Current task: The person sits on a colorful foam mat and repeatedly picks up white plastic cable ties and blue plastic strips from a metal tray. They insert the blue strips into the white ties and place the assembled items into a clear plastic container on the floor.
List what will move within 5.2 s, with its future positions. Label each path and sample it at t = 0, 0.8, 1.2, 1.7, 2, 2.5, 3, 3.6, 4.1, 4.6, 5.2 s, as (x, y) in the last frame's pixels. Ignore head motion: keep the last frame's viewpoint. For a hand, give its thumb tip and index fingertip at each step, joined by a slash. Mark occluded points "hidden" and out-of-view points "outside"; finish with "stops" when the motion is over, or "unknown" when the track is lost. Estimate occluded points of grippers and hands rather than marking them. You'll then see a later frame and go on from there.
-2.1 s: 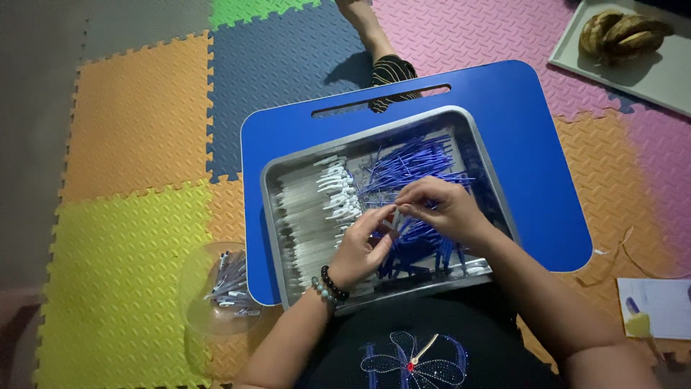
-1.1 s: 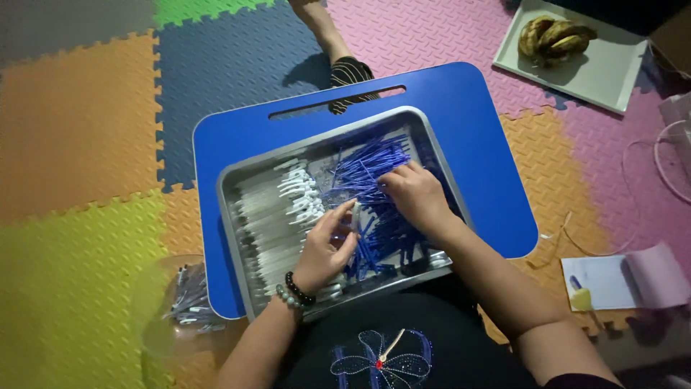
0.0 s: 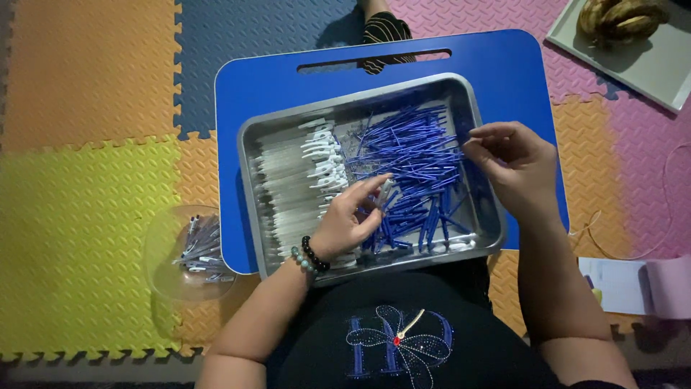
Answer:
clear plastic tube with white tip: (380, 201) (369, 190) (367, 195) (369, 193) (372, 197) (382, 202) (377, 194) (383, 192) (383, 195) (183, 209) hidden
thin blue plastic strip: hidden hidden hidden (398, 179) (392, 165) (401, 163) (395, 170) hidden hidden hidden hidden
left hand: (377, 214)/(387, 176) (369, 203)/(366, 160) (371, 203)/(365, 160) (370, 204)/(363, 158) (372, 206)/(369, 164) (384, 209)/(387, 185) (379, 197)/(381, 181) (380, 204)/(384, 195) (379, 204)/(383, 195) (182, 220)/(185, 211) (296, 200)/(303, 184)
right hand: (467, 143)/(474, 128) (393, 201)/(388, 203) (395, 195)/(395, 196) (403, 179)/(393, 144) (403, 174)/(395, 160) (403, 167)/(401, 147) (401, 162)/(400, 156) (405, 157)/(402, 160) (403, 160)/(399, 158) (391, 182)/(392, 177) (382, 191)/(392, 185)

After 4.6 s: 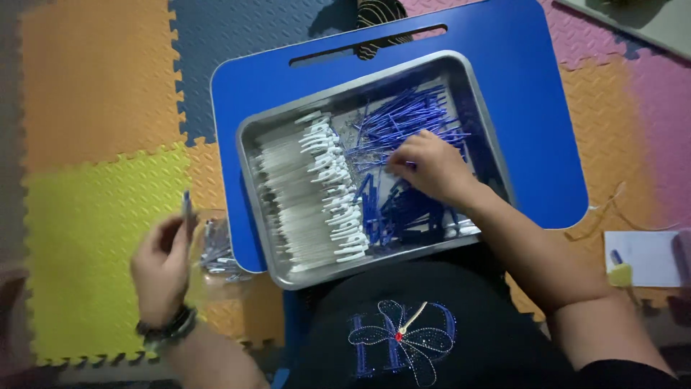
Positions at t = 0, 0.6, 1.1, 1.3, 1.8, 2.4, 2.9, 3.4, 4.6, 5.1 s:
clear plastic tube with white tip: hidden hidden hidden (309, 180) (383, 177) (382, 183) (377, 186) (364, 173) (325, 159) (347, 166)
left hand: (188, 227)/(190, 218) (297, 198)/(302, 182) (324, 190)/(323, 175) (320, 192)/(319, 177) (390, 179)/(390, 154) (385, 183)/(389, 159) (382, 180)/(383, 158) (363, 162)/(356, 135) (322, 147)/(312, 123) (348, 160)/(336, 128)
right hand: (391, 171)/(392, 166) (384, 181)/(394, 174) (393, 166)/(388, 151) (400, 156)/(395, 139) (400, 150)/(399, 127) (401, 157)/(395, 138) (390, 161)/(379, 141) (410, 153)/(408, 143) (390, 160)/(392, 157) (419, 128)/(413, 123)

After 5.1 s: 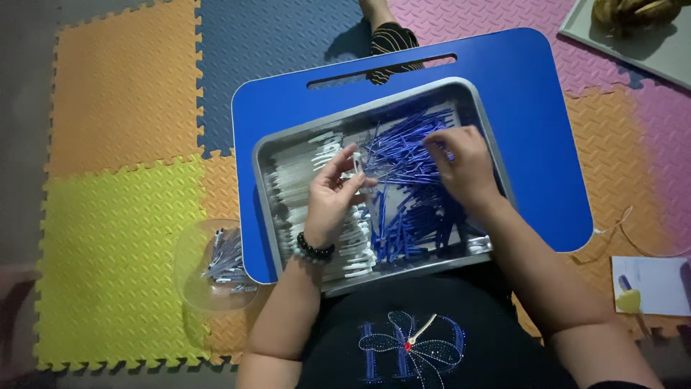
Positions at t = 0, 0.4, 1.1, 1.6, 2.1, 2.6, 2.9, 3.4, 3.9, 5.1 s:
clear plastic tube with white tip: (360, 180) (375, 193) (350, 175) (380, 193) (388, 200) (394, 204) (392, 200) (398, 186) (400, 185) hidden
left hand: (360, 175)/(350, 145) (378, 191)/(379, 161) (350, 173)/(337, 140) (385, 191)/(381, 162) (394, 199)/(394, 169) (402, 206)/(401, 178) (399, 202)/(396, 178) (395, 196)/(399, 185) (394, 197)/(398, 186) (237, 220)/(230, 210)
right hand: (429, 147)/(424, 143) (430, 144)/(426, 145) (407, 202)/(407, 192) (412, 166)/(410, 162) (413, 166)/(409, 164) (409, 167)/(413, 153) (404, 172)/(406, 159) (425, 147)/(424, 149) (420, 153)/(423, 159) (386, 189)/(394, 189)

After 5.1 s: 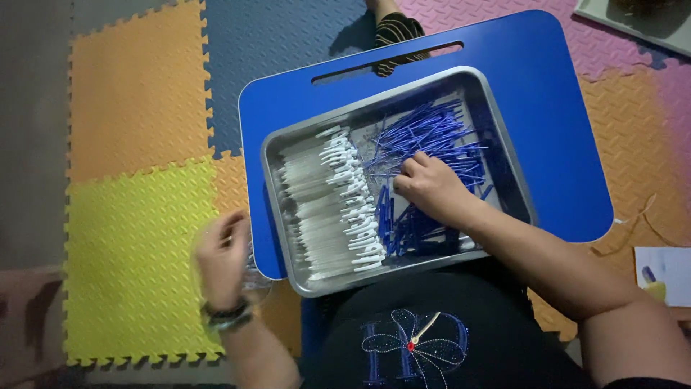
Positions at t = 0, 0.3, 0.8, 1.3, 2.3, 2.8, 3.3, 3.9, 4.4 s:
clear plastic tube with white tip: hidden hidden (393, 179) (394, 194) (384, 193) (388, 199) (391, 207) (379, 195) (382, 194)
left hand: (246, 221)/(240, 211) (331, 209)/(334, 193) (396, 200)/(395, 184) (397, 212)/(396, 195) (386, 201)/(389, 185) (391, 207)/(396, 190) (396, 212)/(402, 197) (381, 202)/(381, 183) (385, 201)/(385, 184)
right hand: (393, 185)/(402, 185) (407, 177)/(402, 169) (422, 147)/(427, 133) (413, 163)/(413, 151) (450, 200)/(456, 195) (435, 184)/(430, 179) (426, 166)/(410, 170) (449, 175)/(455, 174) (447, 197)/(455, 194)

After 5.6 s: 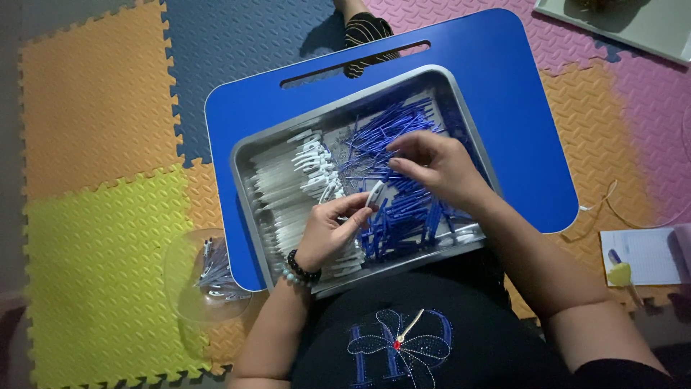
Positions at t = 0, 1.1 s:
clear plastic tube with white tip: (368, 205) (358, 195)
thin blue plastic strip: (390, 159) (373, 161)
left hand: (373, 211)/(377, 193) (359, 200)/(360, 183)
right hand: (394, 165)/(389, 150) (380, 151)/(373, 147)

